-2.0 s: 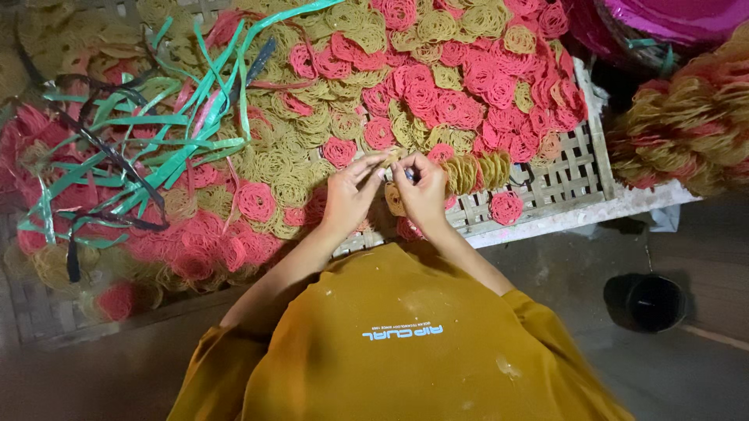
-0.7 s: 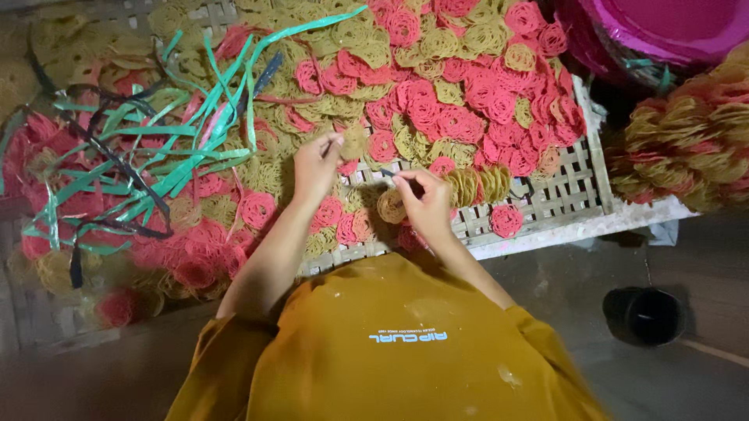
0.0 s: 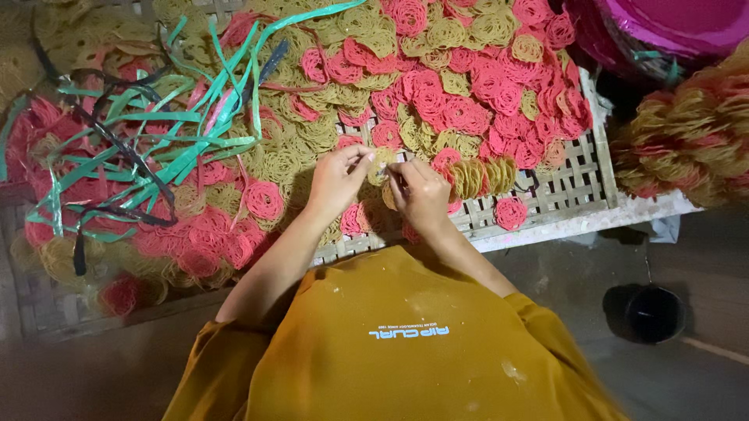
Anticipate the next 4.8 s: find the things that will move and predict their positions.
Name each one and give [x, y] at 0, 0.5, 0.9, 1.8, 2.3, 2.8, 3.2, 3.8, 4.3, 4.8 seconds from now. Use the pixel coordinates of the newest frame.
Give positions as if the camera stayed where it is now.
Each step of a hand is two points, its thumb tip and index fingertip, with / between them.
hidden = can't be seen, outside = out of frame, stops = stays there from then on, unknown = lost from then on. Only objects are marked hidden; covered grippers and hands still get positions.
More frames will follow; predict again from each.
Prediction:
orange-yellow round cracker: [379, 165] [378, 163] [384, 169] [398, 188] hidden hidden hidden hidden hidden hidden
yellow round cracker: hidden hidden hidden hidden hidden hidden [356, 159] [384, 168] hidden hidden
left hand: [370, 158]/[373, 153] [370, 156]/[371, 152] [374, 165]/[377, 161] [392, 175]/[396, 169] [327, 152]/[295, 123] [308, 143]/[296, 128] [344, 157]/[346, 162] [373, 171]/[377, 158] [348, 151]/[349, 133] [330, 148]/[336, 141]
right hand: [391, 172]/[394, 167] [393, 179]/[396, 172] [391, 179]/[396, 175] [417, 185]/[412, 165] [411, 178]/[403, 178] [401, 177]/[396, 176] [383, 175]/[385, 172] [391, 172]/[391, 168] [398, 173]/[392, 170] [390, 174]/[389, 172]

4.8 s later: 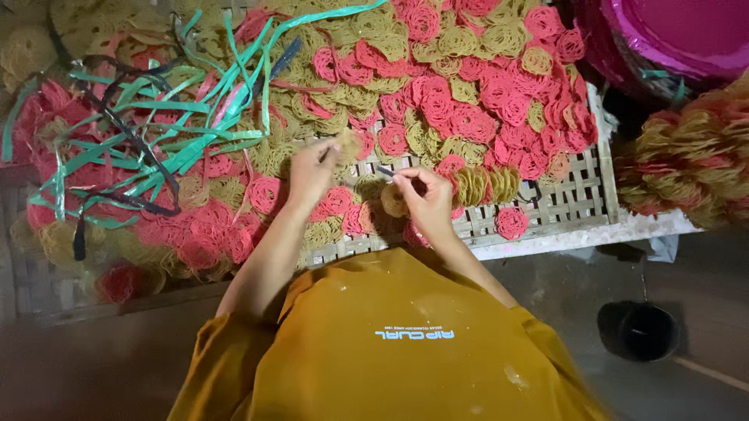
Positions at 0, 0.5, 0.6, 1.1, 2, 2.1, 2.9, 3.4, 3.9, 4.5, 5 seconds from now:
yellow round cracker: [345, 146] [374, 166] [375, 167] [379, 173] [383, 172] [386, 170] hidden hidden hidden hidden hidden
yellow round cracker: hidden hidden hidden [335, 157] [335, 157] [335, 157] [356, 159] [368, 160] [392, 163] hidden hidden
left hand: [338, 150]/[344, 143] [361, 164]/[366, 156] [364, 165]/[368, 157] [371, 171]/[372, 162] [373, 179]/[380, 166] [373, 178]/[378, 173] [343, 154]/[339, 140] [359, 163]/[367, 149] [375, 175]/[384, 159] [380, 172]/[393, 152] [303, 185]/[296, 167]

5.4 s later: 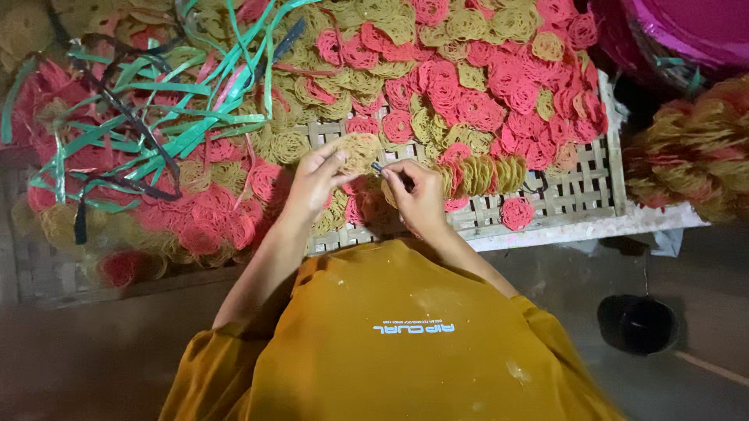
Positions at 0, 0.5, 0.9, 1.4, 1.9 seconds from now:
large yellow round cracker: [357, 153] [369, 159] [380, 162] [390, 174] [396, 183]
left hand: [344, 152]/[352, 136] [360, 163]/[370, 141] [362, 175]/[375, 156] [379, 166]/[388, 158] [341, 175]/[373, 163]
right hand: [386, 173]/[387, 172] [385, 171]/[389, 169] [386, 171]/[391, 169] [420, 162]/[416, 147] [409, 167]/[403, 164]

